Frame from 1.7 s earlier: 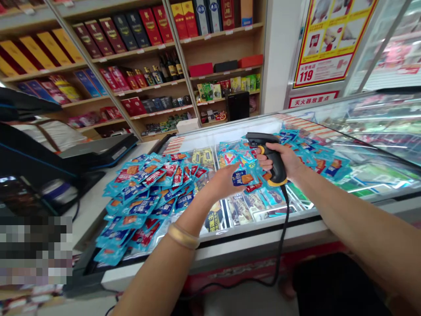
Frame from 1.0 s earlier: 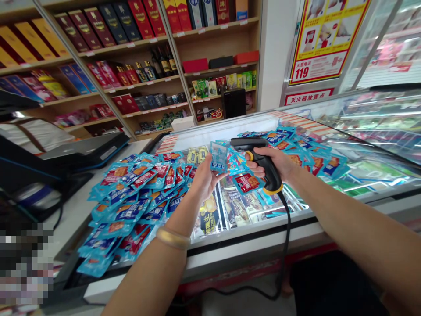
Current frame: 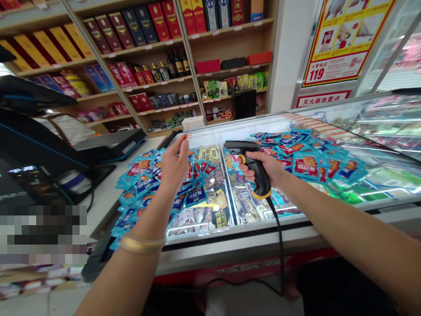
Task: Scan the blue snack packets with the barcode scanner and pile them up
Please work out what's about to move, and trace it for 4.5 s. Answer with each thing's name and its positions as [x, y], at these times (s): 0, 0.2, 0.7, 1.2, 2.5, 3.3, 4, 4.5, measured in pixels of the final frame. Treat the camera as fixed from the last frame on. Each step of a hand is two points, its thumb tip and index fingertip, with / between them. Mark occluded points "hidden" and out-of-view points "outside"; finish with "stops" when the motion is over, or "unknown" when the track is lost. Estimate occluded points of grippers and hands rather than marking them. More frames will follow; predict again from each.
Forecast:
black and yellow barcode scanner: [253, 164] [235, 170] [257, 159] [291, 155] [284, 160] [244, 170] [314, 157] [311, 158]
blue snack packet: [177, 158] [163, 159] hidden hidden hidden hidden hidden hidden
blue and red snack packet: hidden hidden hidden [263, 178] [243, 155] hidden hidden hidden
blue snack packet: hidden hidden hidden hidden hidden hidden [281, 177] [265, 171]
right hand: [243, 155]/[242, 161] [226, 159]/[225, 166] [247, 150]/[246, 154] [281, 145]/[279, 149] [273, 151]/[272, 156] [233, 161]/[233, 167] [303, 147]/[301, 149] [300, 146]/[299, 150]

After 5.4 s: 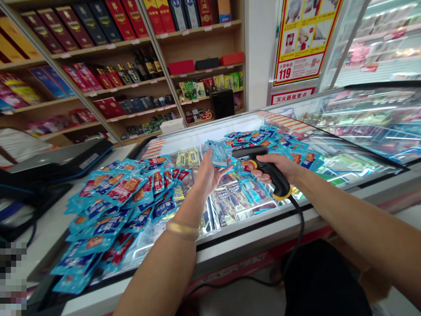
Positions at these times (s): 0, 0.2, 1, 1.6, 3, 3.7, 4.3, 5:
black and yellow barcode scanner: [266, 169] [267, 169] [211, 182] [250, 159] [249, 173] [219, 173] [190, 182] [278, 170]
blue snack packet: [218, 155] [219, 156] [120, 181] hidden hidden hidden hidden hidden
blue and red snack packet: hidden hidden hidden hidden [201, 158] [156, 149] [118, 186] [131, 184]
left hand: [213, 150]/[220, 151] [213, 150]/[221, 152] [135, 179]/[133, 170] [206, 166]/[199, 147] [200, 157]/[201, 163] [159, 156]/[164, 151] [148, 188]/[145, 171] [258, 180]/[243, 163]
right hand: [255, 160]/[253, 167] [254, 160]/[253, 168] [198, 173]/[198, 181] [240, 151]/[239, 157] [234, 165]/[236, 173] [205, 163]/[207, 170] [178, 171]/[177, 178] [265, 159]/[265, 163]

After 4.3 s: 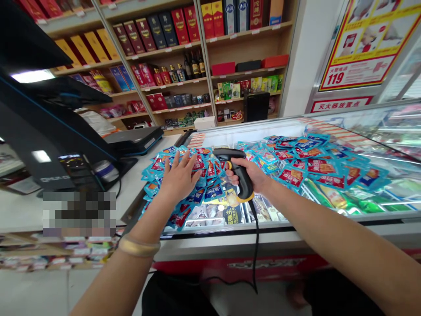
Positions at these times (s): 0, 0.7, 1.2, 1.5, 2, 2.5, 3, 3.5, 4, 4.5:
black and yellow barcode scanner: [238, 171] [331, 177] [330, 177] [326, 176] [316, 173] [306, 168] [249, 172] [266, 171] [319, 160] [335, 152]
blue and red snack packet: [184, 163] [195, 163] [195, 163] [195, 163] [195, 163] [195, 163] hidden hidden hidden hidden
blue snack packet: hidden [292, 174] [276, 159] [274, 156] [271, 154] [253, 145] [183, 162] hidden hidden hidden
left hand: [199, 170]/[196, 156] [301, 183]/[285, 164] [270, 159]/[277, 162] [275, 156]/[270, 152] [271, 157]/[266, 153] [254, 152]/[255, 141] [199, 168]/[190, 156] [205, 164]/[194, 148] [275, 145]/[266, 133] [290, 132]/[284, 137]
right hand: [228, 160]/[228, 166] [317, 163]/[315, 167] [317, 164]/[313, 169] [314, 163]/[311, 168] [303, 160]/[300, 166] [295, 156]/[292, 162] [240, 161]/[240, 168] [256, 159]/[256, 165] [310, 149]/[308, 153] [326, 140]/[324, 144]

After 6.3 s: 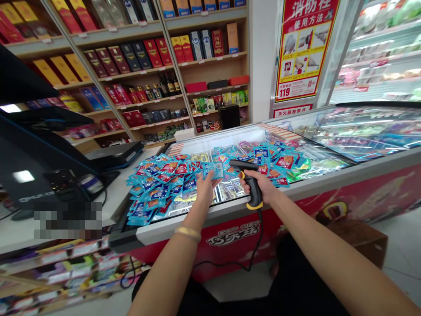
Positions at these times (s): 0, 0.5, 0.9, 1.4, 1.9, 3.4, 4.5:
black and yellow barcode scanner: [250, 181] [239, 180] [238, 181] [232, 180] [207, 187] [250, 174] [246, 180]
blue snack packet: [212, 170] [211, 168] [213, 170] [197, 164] [160, 173] hidden hidden
blue snack packet: hidden hidden hidden hidden hidden [221, 174] [207, 167]
left hand: [214, 166]/[209, 168] [215, 171]/[209, 173] [217, 172]/[214, 171] [197, 169]/[198, 161] [173, 174]/[168, 165] [221, 176]/[222, 179] [216, 170]/[209, 169]
right hand: [241, 172]/[240, 175] [230, 170]/[230, 175] [230, 171]/[230, 176] [223, 171]/[224, 175] [199, 177]/[200, 182] [243, 164]/[243, 168] [237, 171]/[237, 176]

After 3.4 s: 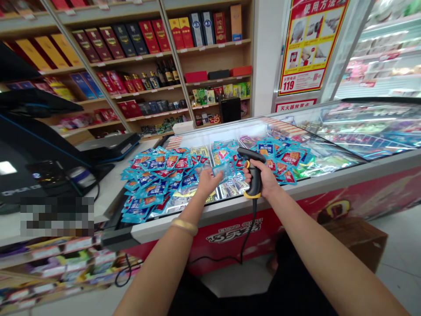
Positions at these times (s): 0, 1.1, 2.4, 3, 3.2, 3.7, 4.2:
black and yellow barcode scanner: [254, 170] [250, 177] [250, 177] [248, 175] [236, 176] [221, 182] [223, 182]
blue snack packet: [222, 169] [208, 162] [222, 166] [219, 162] [186, 170] [162, 190] hidden
left hand: [222, 172]/[223, 175] [217, 165]/[210, 164] [218, 169]/[217, 165] [212, 167]/[212, 163] [188, 168]/[189, 164] [162, 193]/[171, 187] [177, 184]/[178, 176]
right hand: [247, 160]/[247, 164] [240, 167]/[240, 172] [240, 166]/[240, 172] [238, 166]/[239, 171] [228, 167]/[229, 172] [212, 173]/[213, 179] [215, 173]/[215, 177]

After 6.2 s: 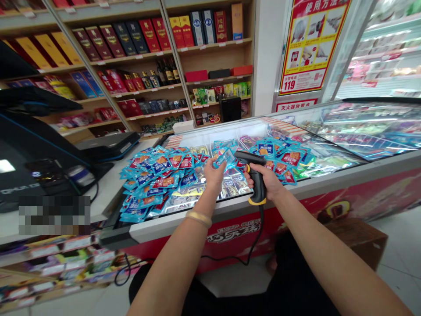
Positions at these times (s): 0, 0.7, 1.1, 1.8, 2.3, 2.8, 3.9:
black and yellow barcode scanner: [256, 175] [254, 174] [233, 178] [237, 176] [263, 171] [264, 171] [258, 176]
blue snack packet: [224, 159] [224, 160] [165, 166] hidden hidden hidden hidden
blue snack packet: hidden hidden hidden hidden [244, 163] [241, 161] [227, 160]
left hand: [225, 161]/[219, 160] [223, 163]/[219, 158] [168, 168]/[171, 158] [196, 174]/[192, 159] [242, 172]/[243, 163] [235, 163]/[239, 161] [222, 165]/[217, 160]
right hand: [247, 164]/[247, 169] [246, 163]/[246, 169] [227, 167]/[226, 172] [230, 166]/[231, 171] [257, 161]/[256, 165] [257, 161]/[256, 165] [249, 165]/[249, 169]

